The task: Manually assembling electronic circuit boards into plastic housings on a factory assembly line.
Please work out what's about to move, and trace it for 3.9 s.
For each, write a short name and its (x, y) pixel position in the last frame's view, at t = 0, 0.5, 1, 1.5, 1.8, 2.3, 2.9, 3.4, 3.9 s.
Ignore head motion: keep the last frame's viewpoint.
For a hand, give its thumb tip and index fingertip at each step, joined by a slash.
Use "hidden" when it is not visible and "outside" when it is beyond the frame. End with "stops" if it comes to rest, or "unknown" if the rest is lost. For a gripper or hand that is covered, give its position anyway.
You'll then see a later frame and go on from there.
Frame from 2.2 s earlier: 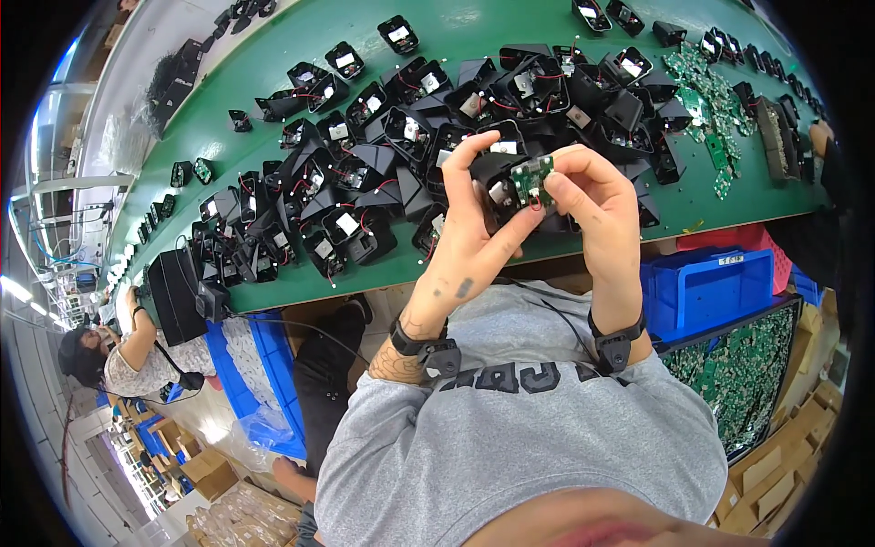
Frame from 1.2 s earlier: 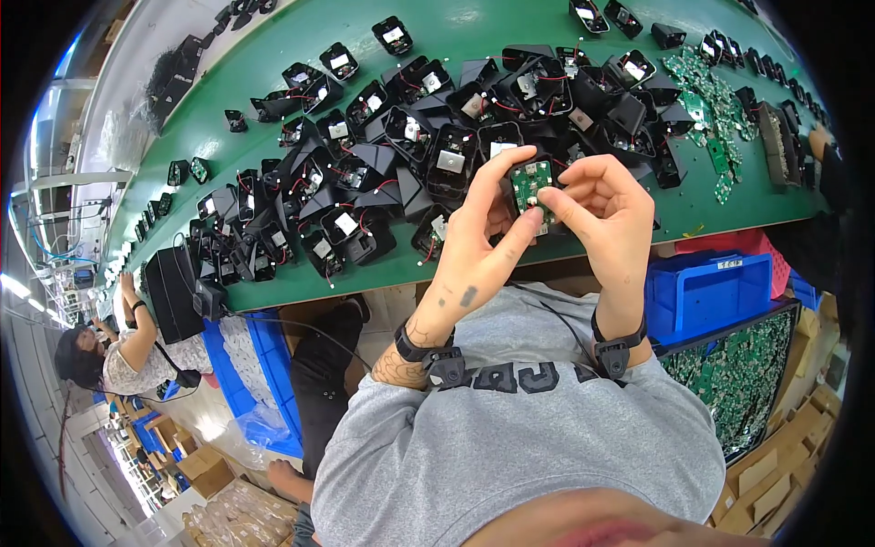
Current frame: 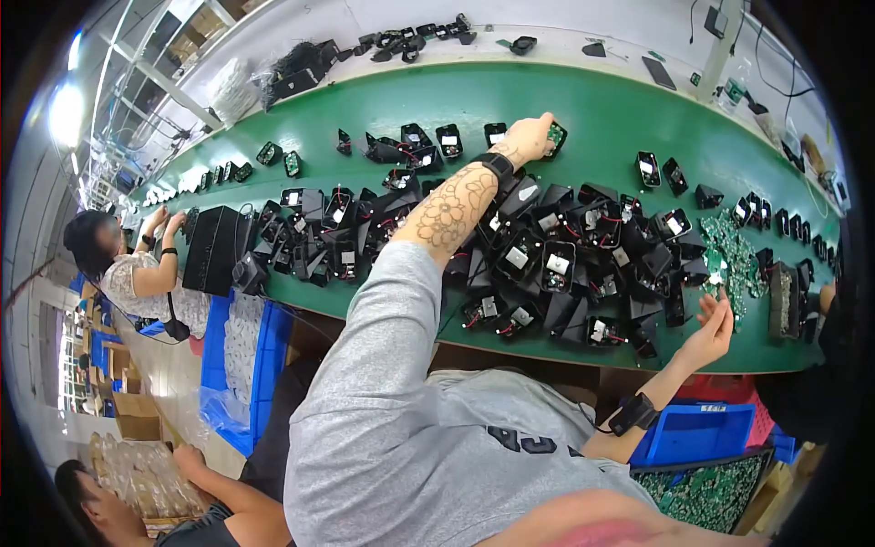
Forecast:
black plastic housing: (552, 141) (523, 136) stops
green circuit board: (555, 138) (523, 134) stops
black plastic housing: (448, 141) (448, 141) (464, 143) (418, 100) (295, 165) (295, 196) hidden hidden hidden
black plastic housing: (384, 148) (384, 148) (384, 148) (384, 148) (384, 148) (384, 148) (389, 152) (383, 147) (319, 203)
black plastic housing: (343, 141) (343, 141) (343, 141) (343, 141) (343, 141) (343, 141) (370, 129) (398, 117) (302, 198)
left hand: (553, 142)/(550, 119) (439, 129)/(404, 121) (483, 165)/(460, 128) (431, 123)/(409, 86) (306, 178)/(288, 151) (295, 178)/(268, 167) (396, 132)/(390, 123) (386, 142)/(394, 110) (311, 219)/(292, 192)

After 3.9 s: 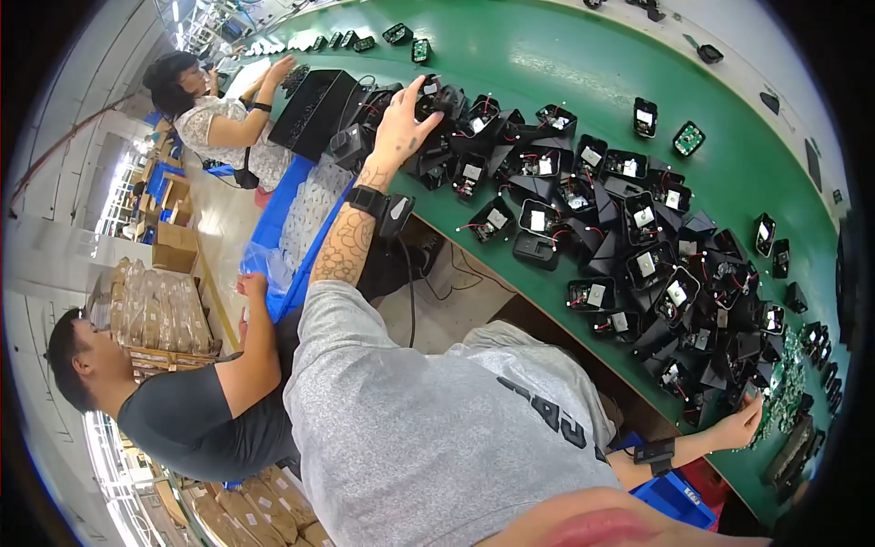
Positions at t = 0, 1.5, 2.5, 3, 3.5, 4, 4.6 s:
black plastic housing: (764, 234) (764, 234) (750, 219) (712, 215) (660, 364) (717, 362) (712, 384)
green circuit board: hidden hidden hidden hidden (774, 438) (742, 442) (731, 448)
black plastic housing: (644, 118) (423, 88) hidden hidden hidden hidden hidden
left hand: (438, 116)/(426, 81) (435, 72)/(415, 70) (594, 341)/(638, 351) (654, 312)/(666, 240) (666, 391)/(682, 347) (722, 396)/(731, 361) (723, 397)/(723, 382)
right hand: (761, 399)/(760, 392) (764, 395)/(762, 386) (762, 236)/(772, 253) (723, 266)/(742, 223) (660, 428)/(670, 417) (738, 440)/(744, 449) (728, 451)/(741, 428)

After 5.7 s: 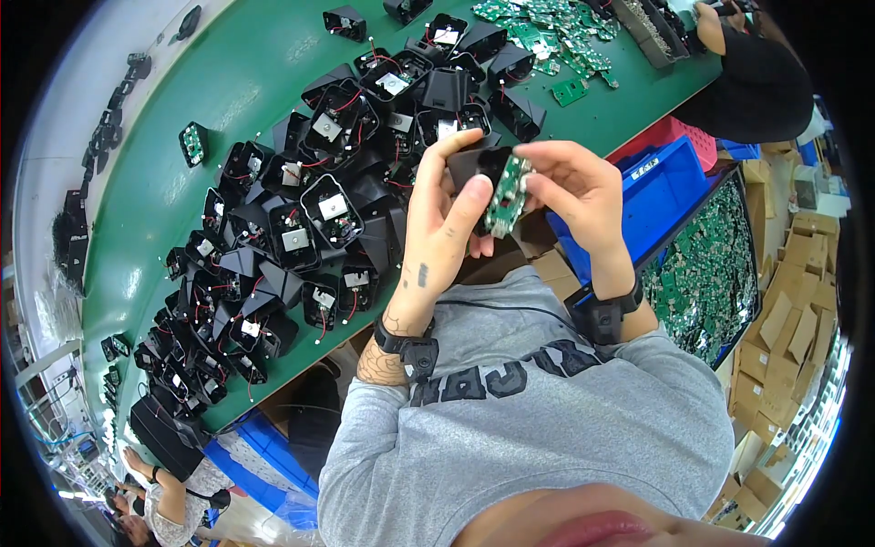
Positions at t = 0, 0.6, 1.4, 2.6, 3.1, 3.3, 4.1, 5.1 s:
black plastic housing: (476, 172) (464, 179) (456, 204) (470, 215) (469, 195) (458, 178) (495, 188) outside
green circuit board: (507, 196) (495, 171) (489, 169) (503, 178) (516, 191) (501, 204) (486, 198) outside
left hand: (493, 180)/(474, 138) (499, 203)/(453, 137) (480, 200)/(425, 174) (495, 217)/(452, 183) (485, 220)/(462, 150) (470, 205)/(457, 149) (499, 218)/(477, 138) (468, 204)/(459, 143)
right hand: (528, 179)/(519, 149) (518, 175)/(521, 160) (494, 197)/(520, 174) (503, 192)/(519, 166) (532, 175)/(524, 169) (520, 186)/(515, 181) (498, 194)/(493, 135) outside

